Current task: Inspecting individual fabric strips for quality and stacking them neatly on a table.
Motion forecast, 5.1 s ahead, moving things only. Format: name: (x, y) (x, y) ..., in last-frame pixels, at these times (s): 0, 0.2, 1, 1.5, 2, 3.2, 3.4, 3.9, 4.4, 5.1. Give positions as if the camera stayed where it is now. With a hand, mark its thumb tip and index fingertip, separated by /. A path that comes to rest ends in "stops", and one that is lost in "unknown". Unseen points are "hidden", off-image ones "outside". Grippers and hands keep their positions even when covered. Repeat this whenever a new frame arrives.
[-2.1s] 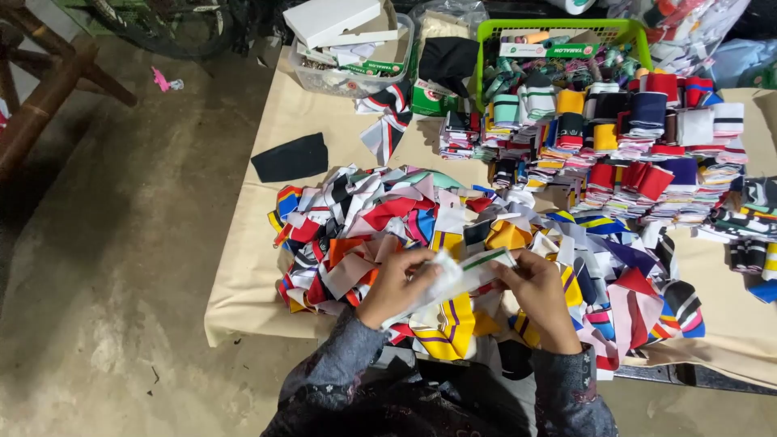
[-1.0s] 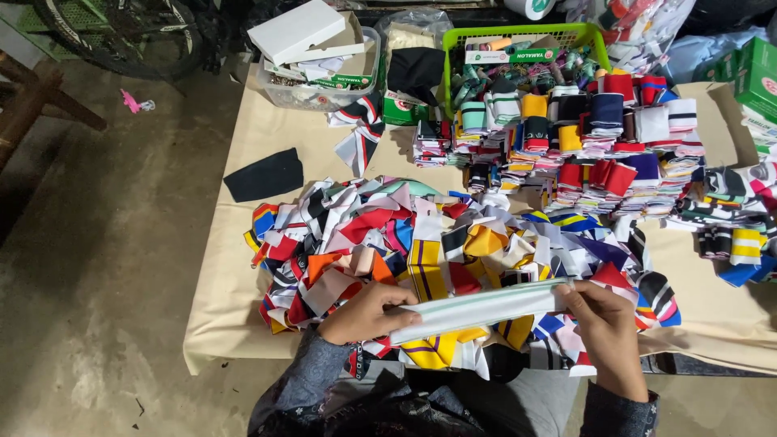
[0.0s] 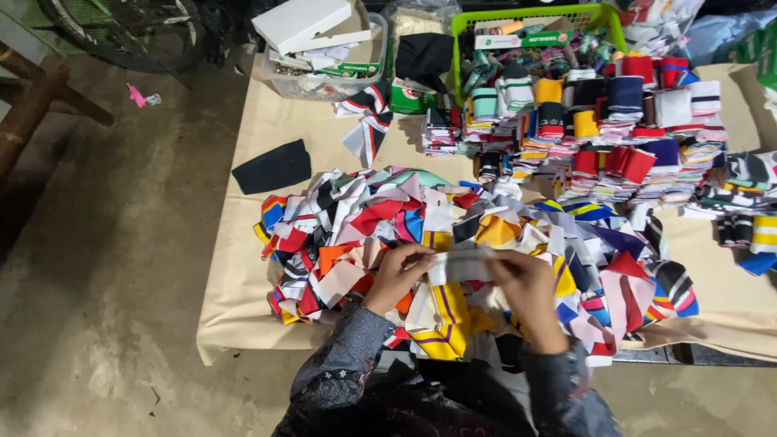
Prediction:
white fabric strip with green stripe: (461, 266) (464, 259) (453, 275) (448, 253) (462, 256) (491, 300) (509, 308) (440, 288) (466, 312) (460, 289)
left hand: (437, 261)/(435, 253) (437, 261)/(436, 249) (456, 262)/(457, 252) (488, 286)/(484, 272) (408, 268)/(403, 240) (519, 334)/(520, 302) (511, 331)/(509, 323) (409, 293)/(409, 260) (453, 311)/(449, 307) (453, 286)/(457, 279)
right hand: (481, 261)/(485, 258) (439, 273)/(430, 272) (466, 274)/(466, 263) (494, 281)/(493, 253) (571, 285)/(574, 284) (528, 339)/(554, 278) (501, 326)/(498, 306) (457, 321)/(446, 311) (472, 319)/(462, 303) (477, 291)/(476, 288)

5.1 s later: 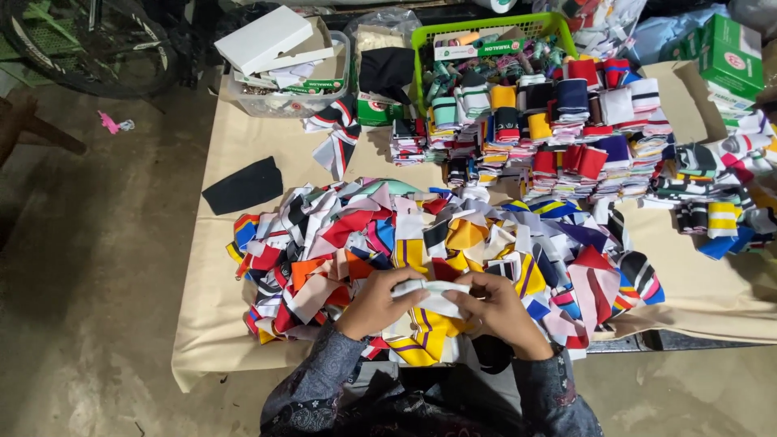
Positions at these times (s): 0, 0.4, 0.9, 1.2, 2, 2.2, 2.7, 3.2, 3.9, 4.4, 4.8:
white fabric strip with green stripe: (432, 296) (422, 298) (422, 310) (426, 315) (429, 313) (428, 321) (459, 356) (496, 353) (468, 269) stops
left hand: (425, 294)/(429, 287) (399, 287)/(404, 288) (442, 318)/(427, 311) (446, 323)/(434, 326) (423, 321)/(421, 307) (412, 333)/(403, 326) (415, 382)/(404, 388) (439, 369)/(438, 357) (420, 266)/(414, 259) (413, 268)/(414, 263) (420, 269)/(418, 269)
right hand: (448, 297)/(447, 295) (454, 288)/(452, 284) (446, 302)/(440, 297) (445, 309)/(440, 305) (444, 322)/(439, 307) (465, 314)/(459, 309) (525, 326)/(527, 319) (579, 333)/(578, 322) (537, 258)/(537, 259) (539, 262)/(542, 259) (544, 261)/(547, 260)

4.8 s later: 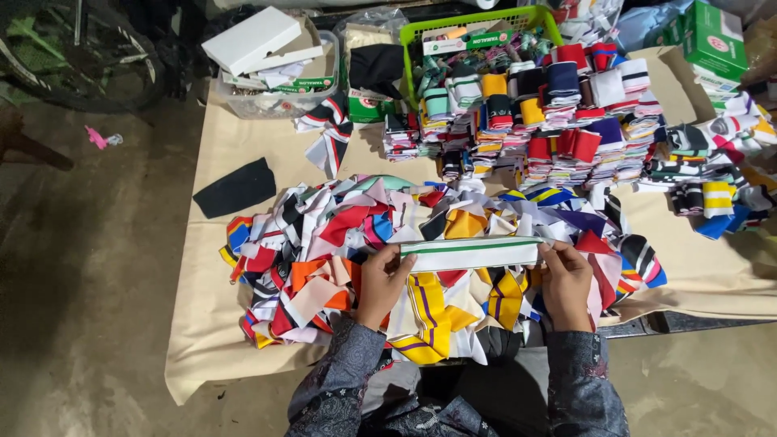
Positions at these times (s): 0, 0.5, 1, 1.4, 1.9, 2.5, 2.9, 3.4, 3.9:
white fabric strip with green stripe: (469, 254) (475, 232) (476, 237) (479, 236) (494, 242) (492, 241) (492, 241) (459, 283) (457, 294)
bunch of yellow purple-striped and white fabric strips: (427, 319) (427, 319) (456, 302) (436, 282) (431, 248) (420, 245) (413, 240) (387, 225) (387, 225)
left hand: (414, 254)/(412, 255) (425, 207)/(423, 208) (470, 352)/(484, 317) (468, 286)/(459, 287) (420, 215)/(407, 197) (397, 218)/(400, 209) (407, 229)/(396, 217) (432, 262)/(466, 238) (373, 269)/(394, 261)
right hand: (538, 241)/(542, 240) (531, 244)/(535, 242) (534, 247)/(533, 246) (533, 244)/(536, 242) (534, 247)/(537, 244) (533, 244)/(536, 241) (532, 243)/(535, 241) (485, 297)/(483, 292) (549, 309)/(545, 301)

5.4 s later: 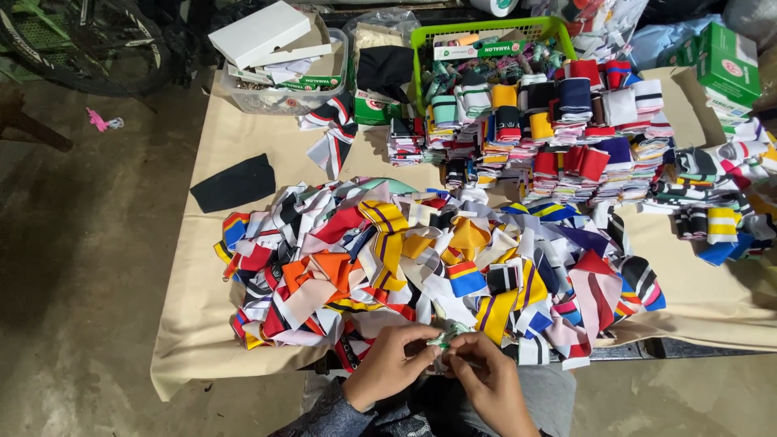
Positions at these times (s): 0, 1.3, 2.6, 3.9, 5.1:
white fabric strip with green stripe: (447, 337) (440, 385) (457, 288) (467, 280) (454, 280)
left hand: (443, 348)/(444, 332) (435, 362)/(440, 354) (446, 276)/(447, 266) (439, 279)/(443, 271) (441, 274)/(443, 272)
right hand: (454, 358)/(448, 348) (432, 367)/(431, 335) (479, 278)/(472, 272) (495, 270)/(494, 268) (451, 281)/(447, 274)

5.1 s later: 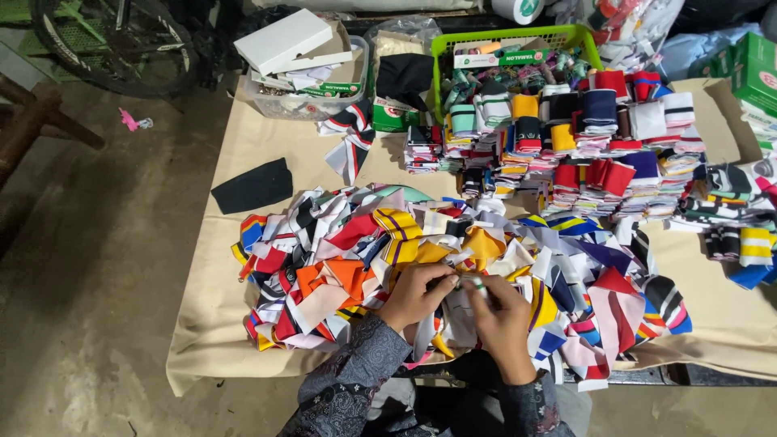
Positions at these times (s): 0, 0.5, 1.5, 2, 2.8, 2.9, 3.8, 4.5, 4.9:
left hand: (457, 280)/(460, 278) (452, 285)/(460, 273) (452, 283)/(460, 274) (454, 281)/(462, 282) (453, 281)/(461, 281) (450, 281)/(460, 281) (450, 280)/(460, 281) (456, 274)/(464, 268) (454, 275)/(463, 258)
right hand: (468, 287)/(464, 280) (460, 287)/(463, 278) (474, 289)/(471, 284) (500, 284)/(505, 280) (484, 288)/(495, 280) (488, 283)/(492, 275) (491, 291)/(495, 278) (518, 283)/(525, 279) (521, 282)/(525, 276)

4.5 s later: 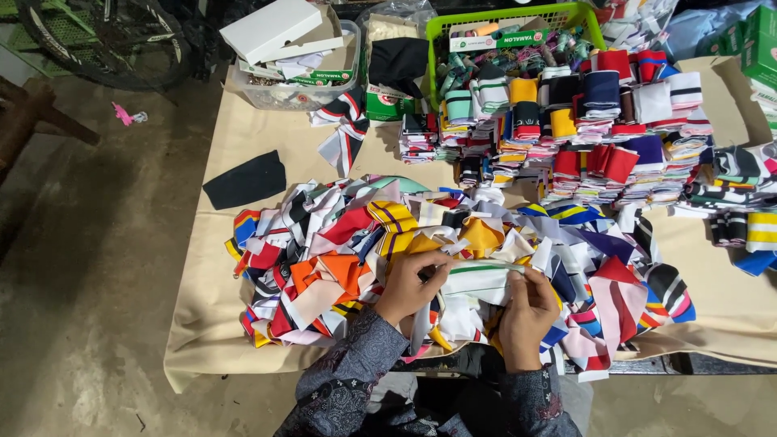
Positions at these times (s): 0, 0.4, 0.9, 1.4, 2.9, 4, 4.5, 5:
white fabric strip with green stripe: (477, 280) (479, 278) (456, 280) stops
right hand: (515, 274)/(522, 269) (518, 272)/(522, 267) (464, 288)/(467, 263) (461, 284)/(464, 265) (464, 279)/(467, 268) (469, 278)/(471, 268) (466, 279)/(468, 267) (458, 283)/(466, 269)

